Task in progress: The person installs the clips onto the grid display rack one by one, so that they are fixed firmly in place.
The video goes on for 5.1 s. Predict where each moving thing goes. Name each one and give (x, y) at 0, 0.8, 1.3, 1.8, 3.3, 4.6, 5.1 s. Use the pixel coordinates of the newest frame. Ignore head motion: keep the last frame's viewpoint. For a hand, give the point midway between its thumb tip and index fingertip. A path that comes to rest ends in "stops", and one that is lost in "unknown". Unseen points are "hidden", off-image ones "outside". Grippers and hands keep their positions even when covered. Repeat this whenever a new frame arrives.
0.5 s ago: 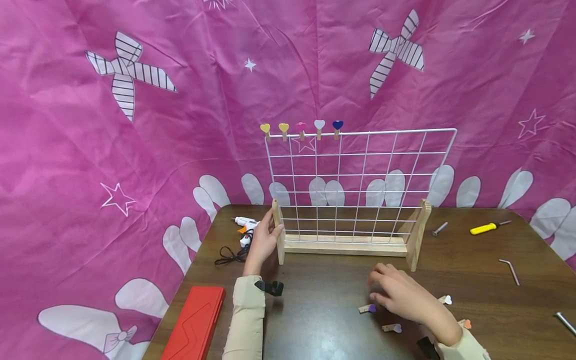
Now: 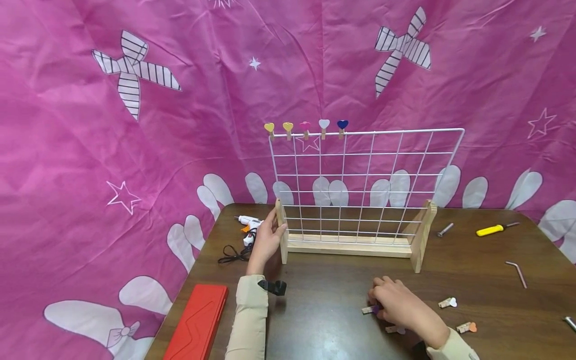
purple heart wooden clip: (370, 310) (357, 290) (363, 221) (355, 139) (360, 128) stops
right hand: (374, 314) (360, 289) (361, 218) (357, 136) (380, 161) (397, 303) (402, 316)

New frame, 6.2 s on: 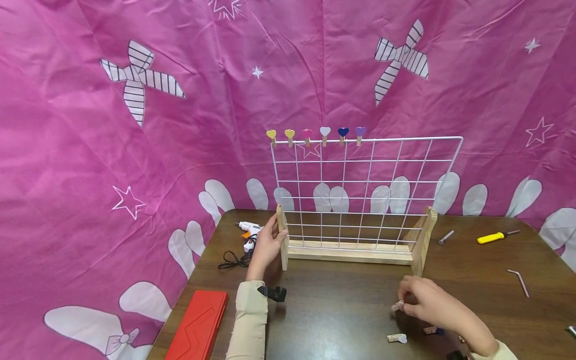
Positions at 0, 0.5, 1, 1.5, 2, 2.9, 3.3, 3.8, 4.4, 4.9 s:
pale gray heart wooden clip: (398, 307) (399, 247) (400, 171) (383, 134) stops
right hand: (398, 306) (399, 244) (402, 167) (387, 128) (378, 131) (427, 211) (436, 259) (444, 301) (454, 317) (458, 318)

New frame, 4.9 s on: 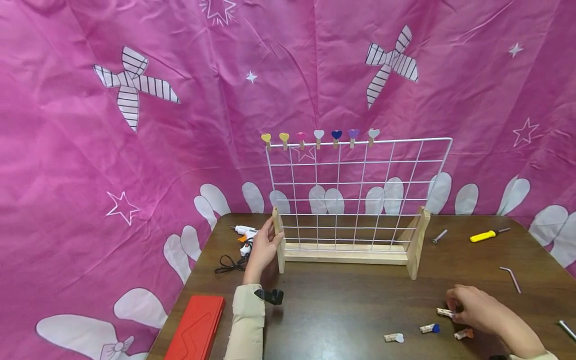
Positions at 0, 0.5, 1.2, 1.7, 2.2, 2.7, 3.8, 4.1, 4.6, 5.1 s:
white heart wooden clip: (445, 313) (432, 277) (413, 191) (395, 142) (389, 136) stops
right hand: (452, 315) (431, 277) (415, 188) (399, 136) (391, 130) (395, 139) (421, 268) (423, 300) (431, 327) (433, 331)

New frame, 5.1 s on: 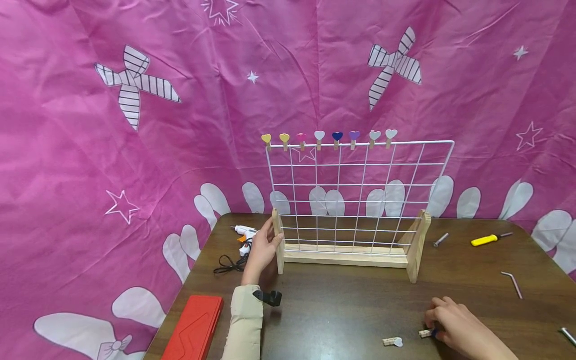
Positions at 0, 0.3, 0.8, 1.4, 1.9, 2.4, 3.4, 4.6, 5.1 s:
navy heart wooden clip: (428, 333) (427, 333) (430, 306) (425, 230) (419, 154) (412, 136) stops
right hand: (434, 337) (434, 337) (431, 310) (426, 227) (426, 149) (417, 129) (434, 157) (450, 318) (467, 339)

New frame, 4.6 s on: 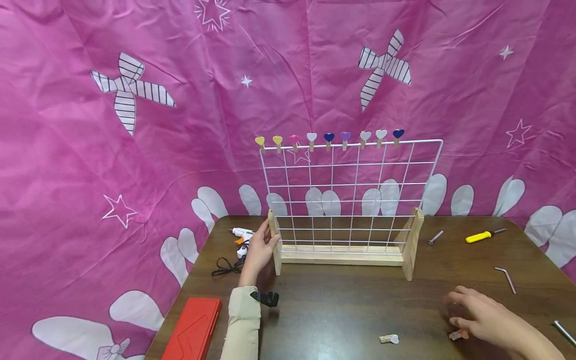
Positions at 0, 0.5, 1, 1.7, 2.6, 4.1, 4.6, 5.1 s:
orange heart wooden clip: (459, 335) (458, 333) (452, 329) (426, 259) (419, 139) (415, 135) stops
right hand: (444, 314) (461, 334) (461, 333) (433, 262) (423, 137) (440, 176) (415, 252) (390, 312)

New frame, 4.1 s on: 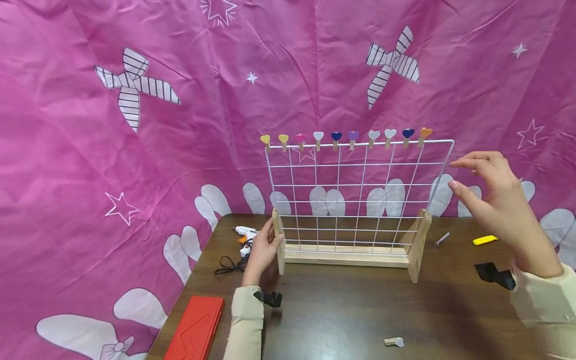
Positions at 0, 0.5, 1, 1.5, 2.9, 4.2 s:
pale lavender heart wooden clip: (393, 342) (393, 342) (393, 342) (393, 340) (391, 343) (441, 160)
right hand: (450, 177) (423, 254) (396, 315) (402, 346) (395, 345) (447, 157)

